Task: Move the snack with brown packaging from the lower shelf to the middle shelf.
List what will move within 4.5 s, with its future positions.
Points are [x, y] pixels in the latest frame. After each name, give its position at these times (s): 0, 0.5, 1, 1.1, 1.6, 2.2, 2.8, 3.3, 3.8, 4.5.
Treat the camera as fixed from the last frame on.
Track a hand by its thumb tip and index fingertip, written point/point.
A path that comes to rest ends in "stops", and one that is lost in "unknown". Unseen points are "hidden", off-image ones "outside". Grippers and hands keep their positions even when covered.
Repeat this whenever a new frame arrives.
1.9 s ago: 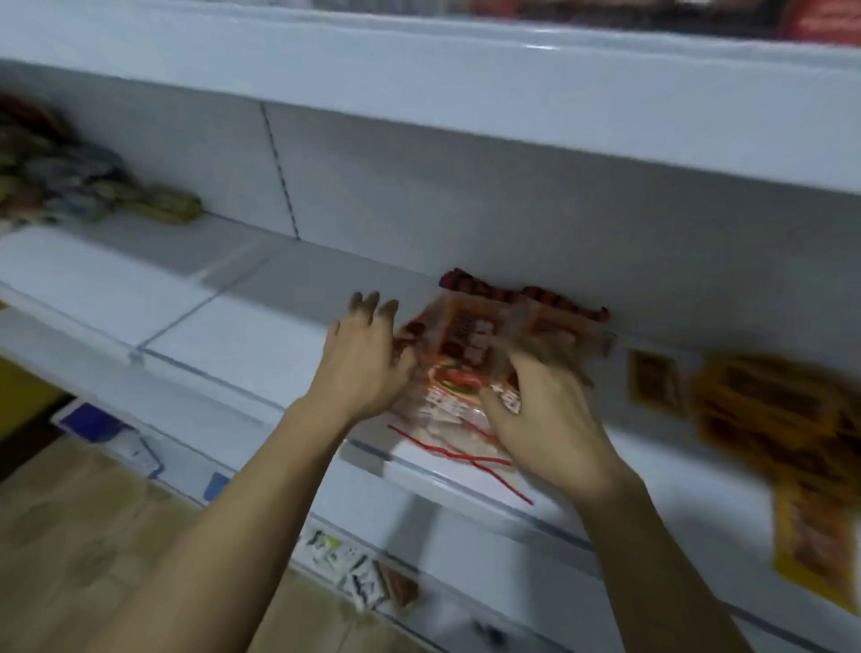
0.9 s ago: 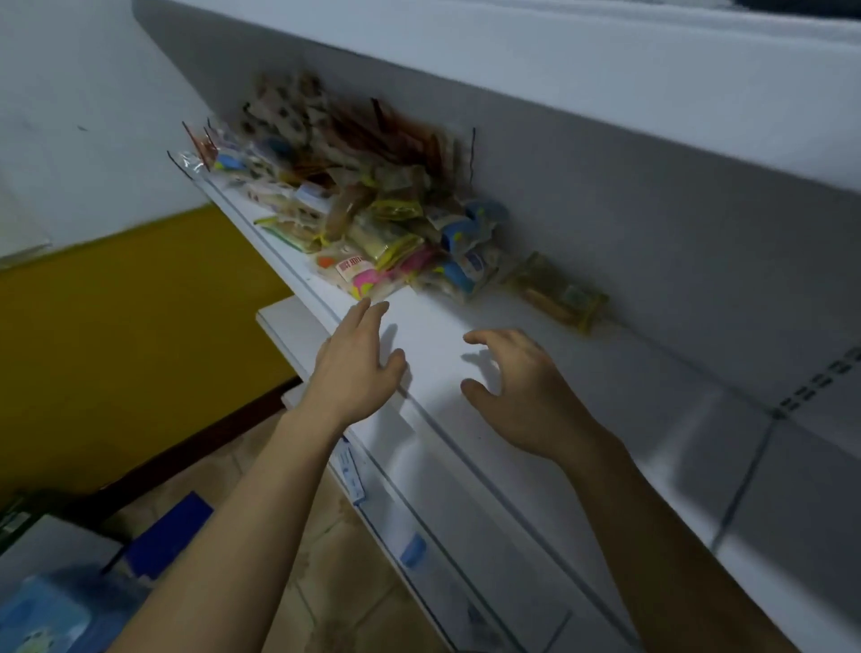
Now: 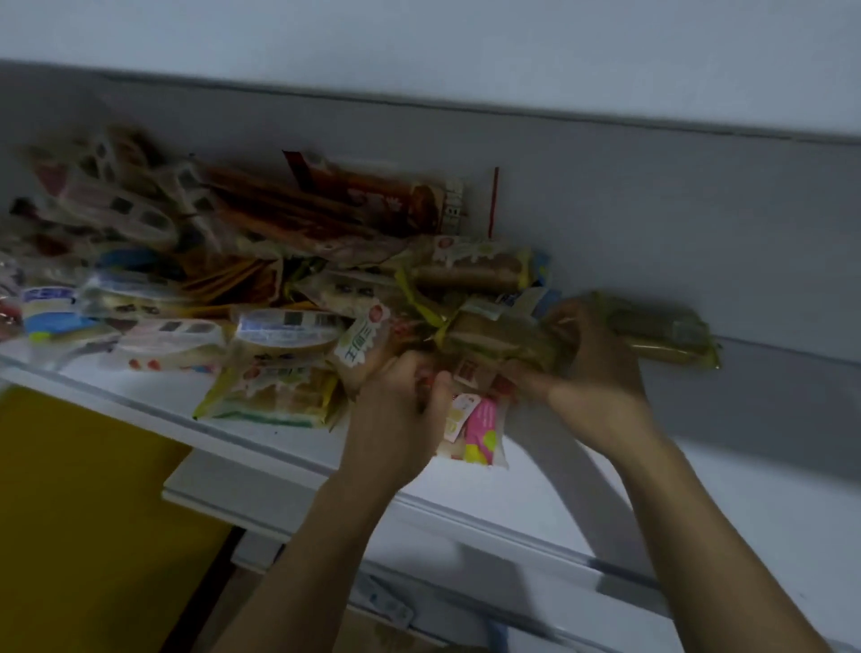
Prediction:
yellow-edged sandwich cake pack: [487, 334] [410, 348] [376, 362] [378, 363] [484, 308] [669, 385] [612, 392] [631, 381] stops
yellow-edged sandwich cake pack: [464, 265] [465, 264] [458, 298] [466, 296] [582, 270] [750, 379] [693, 381] [698, 389] stops
clear bags of orange tofu snack: [357, 209] [357, 209] [357, 209] [357, 209] [357, 209] [357, 209] [357, 209] [357, 209] [330, 204] [281, 207]
left hand: [440, 368]/[438, 374] [411, 329]/[415, 314] [396, 338]/[402, 322] [399, 341]/[412, 320] [507, 278]/[502, 256] [727, 340]/[677, 324] [600, 376]/[611, 372] [411, 327]/[423, 313] [253, 254]/[268, 250] [255, 223]/[303, 229]
right hand: [495, 370]/[537, 323] [474, 296]/[483, 244] [437, 291]/[469, 270] [441, 288]/[474, 268] [576, 267]/[586, 228] [748, 356]/[789, 330] [706, 389]/[713, 353] [474, 353]/[470, 308] [354, 197]/[374, 164] [288, 223]/[312, 198]

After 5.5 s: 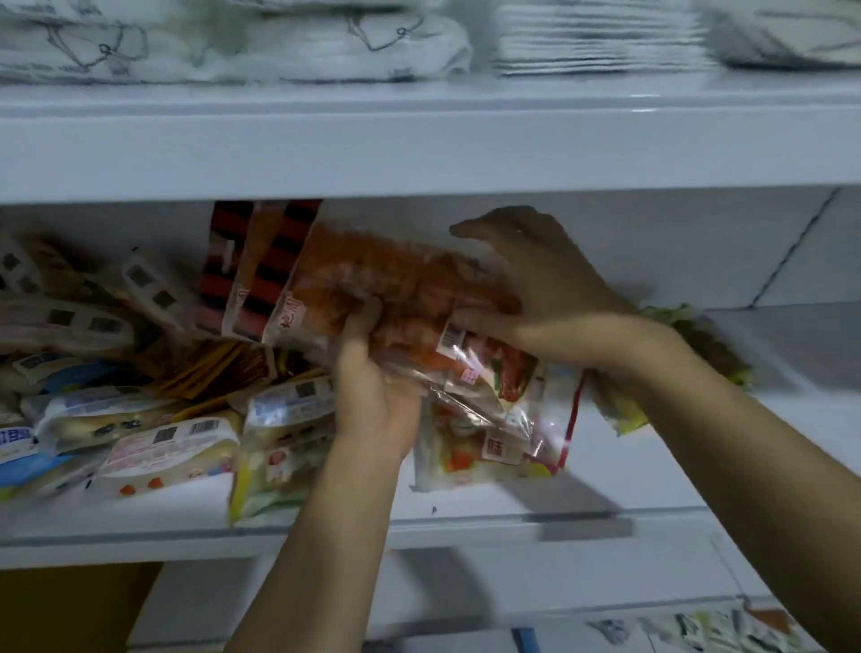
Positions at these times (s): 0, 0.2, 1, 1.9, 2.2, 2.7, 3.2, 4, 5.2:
clear bags of orange tofu snack: [397, 316] [574, 341] outside outside outside hidden hidden hidden hidden
bunch of small orange snack packets: [215, 370] [215, 370] [215, 370] [215, 370] [215, 370] [215, 370] [215, 370] [176, 370] [110, 367]
pink strawberry bread pack: [164, 455] [164, 455] [164, 455] [164, 455] [164, 455] [164, 455] [164, 455] [191, 440] hidden
left hand: [382, 304]/[409, 287] [542, 315]/[562, 310] outside outside outside [680, 440]/[602, 413] [264, 499]/[225, 474] [165, 429]/[176, 417] [107, 338]/[129, 328]
right hand: [453, 310]/[450, 229] [625, 342]/[610, 262] outside outside outside [801, 428]/[776, 398] [392, 459]/[368, 429] [198, 393]/[181, 356] [140, 396]/[125, 339]

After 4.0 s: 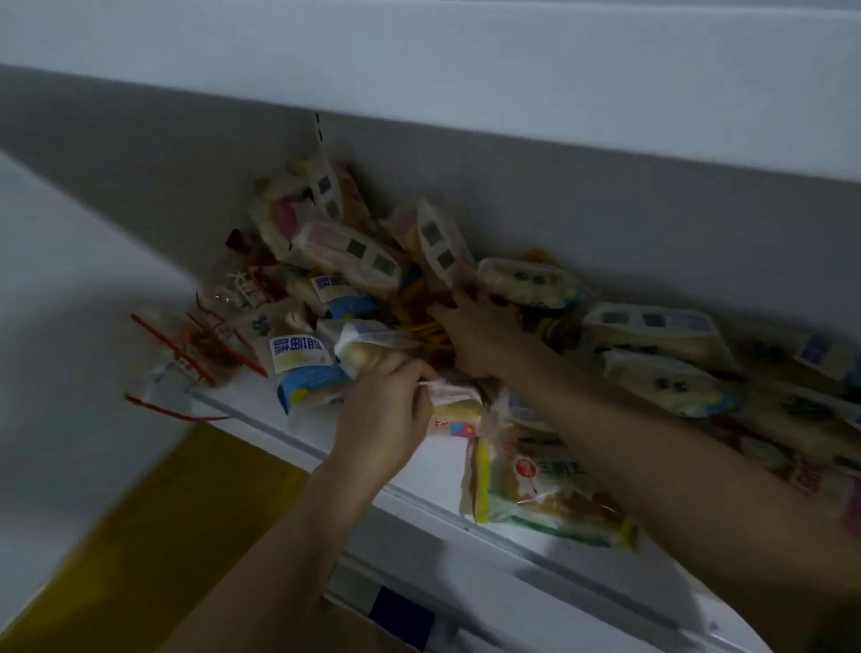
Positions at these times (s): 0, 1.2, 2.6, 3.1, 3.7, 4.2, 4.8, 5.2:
bunch of small orange snack packets: [428, 327] [421, 323] [333, 331] [345, 336] [352, 331] [419, 326] [423, 333] [419, 319]
pair of small orange snack packets: hidden hidden hidden hidden [422, 269] [423, 306] [426, 317] [411, 293]
pale packet of spicy sticks: hidden [526, 259] [526, 259] [526, 259] [526, 259] [530, 241] [534, 223] [464, 281]
left hand: [422, 389]/[431, 380] [430, 293]/[431, 282] [344, 318]/[349, 298] [353, 325]/[358, 312] [364, 314]/[366, 295] [427, 293]/[433, 281] [429, 310]/[424, 288] [421, 265]/[423, 268]
right hand: [441, 356]/[431, 312] [437, 361]/[440, 299] [421, 298]/[417, 275] [427, 309]/[410, 261] [414, 270]/[425, 241] [476, 236]/[470, 229] [547, 234]/[552, 230] [475, 297]/[483, 272]

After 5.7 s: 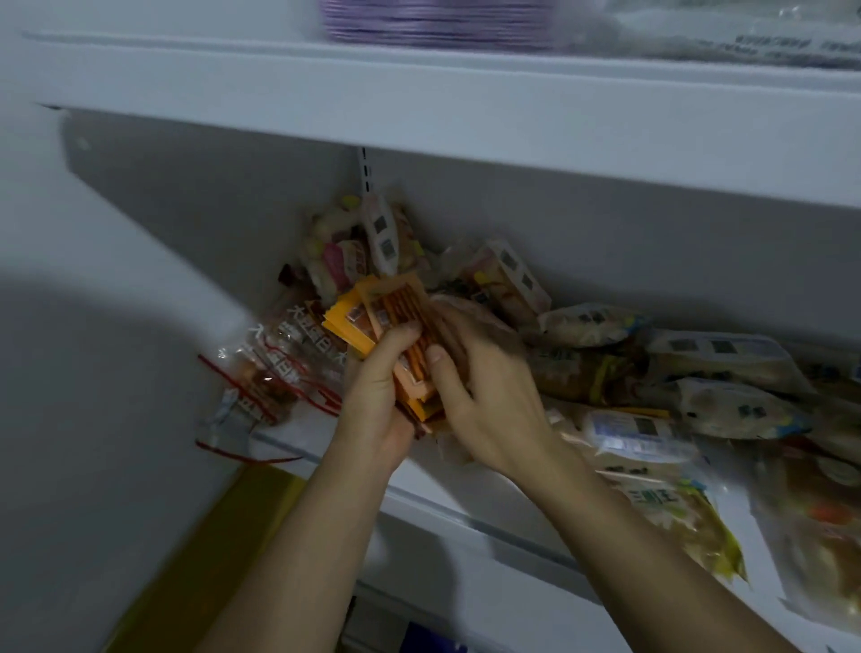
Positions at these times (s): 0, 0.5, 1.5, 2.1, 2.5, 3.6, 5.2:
bunch of small orange snack packets: [383, 350] [277, 445] [236, 455] [273, 418] [295, 405] outside hidden
pair of small orange snack packets: [377, 330] [276, 431] [232, 441] [272, 406] [286, 391] outside hidden
pale packet of spicy sticks: [408, 337] [278, 419] [235, 437] [273, 403] [307, 384] outside hidden
clear bags of orange tofu snack: [262, 370] [288, 340] [309, 309] [376, 308] [437, 308] outside outside
left hand: [423, 333]/[419, 313] [289, 411]/[282, 390] [240, 428]/[244, 411] [278, 400]/[287, 384] [322, 369]/[325, 354] outside unknown
right hand: [438, 340]/[425, 304] [327, 354]/[308, 310] [320, 285]/[308, 279] unknown

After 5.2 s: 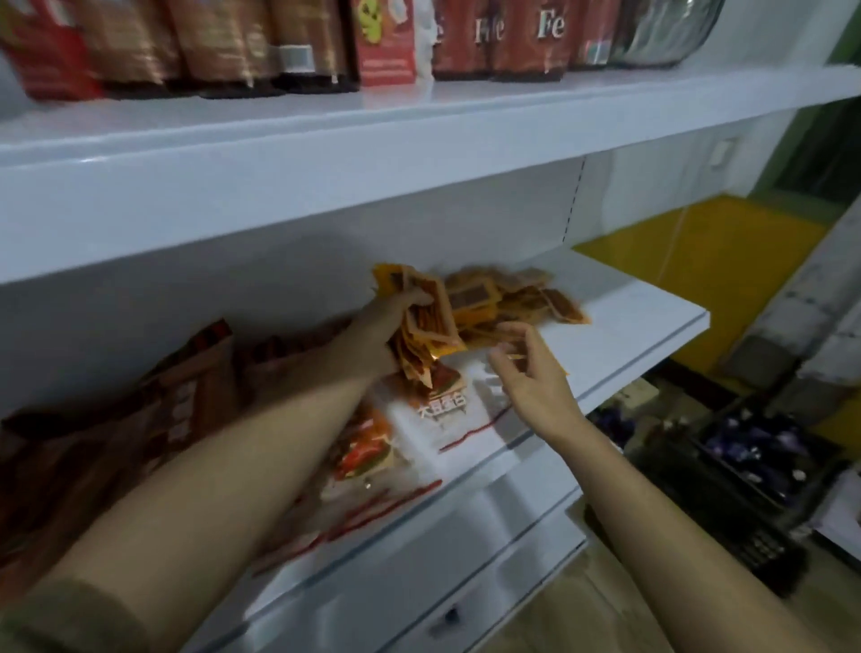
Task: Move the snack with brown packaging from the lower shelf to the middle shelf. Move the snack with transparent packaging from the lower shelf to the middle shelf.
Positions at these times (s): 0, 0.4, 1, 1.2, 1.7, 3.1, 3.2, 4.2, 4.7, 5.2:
bunch of small orange snack packets: hidden hidden [478, 291] [488, 288] [458, 308] hidden hidden hidden hidden hidden

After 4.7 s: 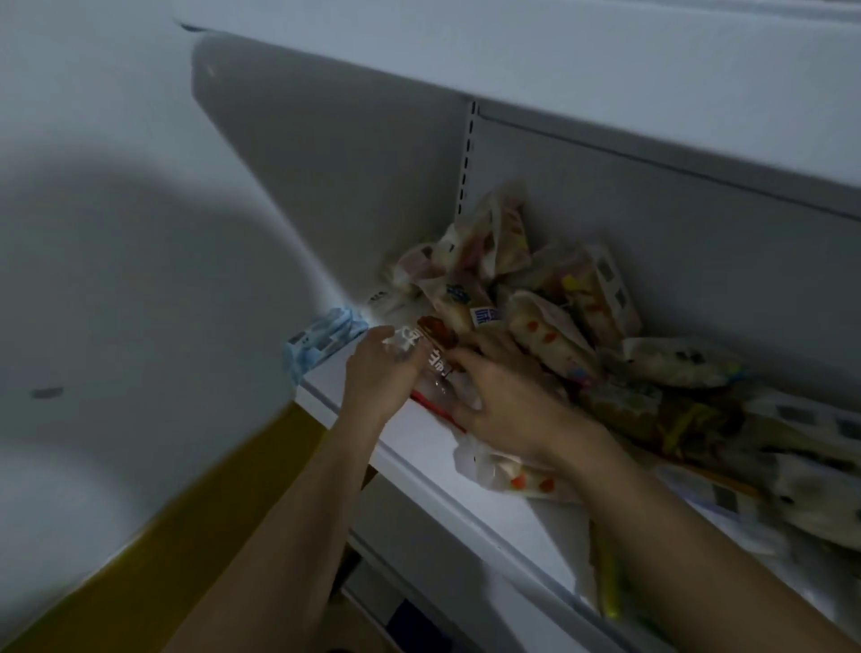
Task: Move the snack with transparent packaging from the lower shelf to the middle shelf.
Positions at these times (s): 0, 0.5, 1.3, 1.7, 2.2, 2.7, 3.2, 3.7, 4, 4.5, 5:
clear bags of orange tofu snack: [433, 357] [441, 365] [396, 335] [432, 314] [556, 271] [620, 278] [832, 371] outside outside hidden hidden
left hand: [431, 337]/[411, 340] [468, 331]/[445, 319] [391, 311]/[409, 324] [390, 259]/[387, 229] [376, 338]/[407, 329] [392, 357]/[406, 326] [513, 393]/[521, 377] [790, 471]/[746, 403] outside unknown
right hand: [438, 392]/[442, 357] [479, 362]/[489, 319] [409, 359]/[434, 282] [452, 334]/[447, 317] [542, 265]/[554, 263] [634, 275]/[613, 262] [817, 354]/[811, 351] outside unknown

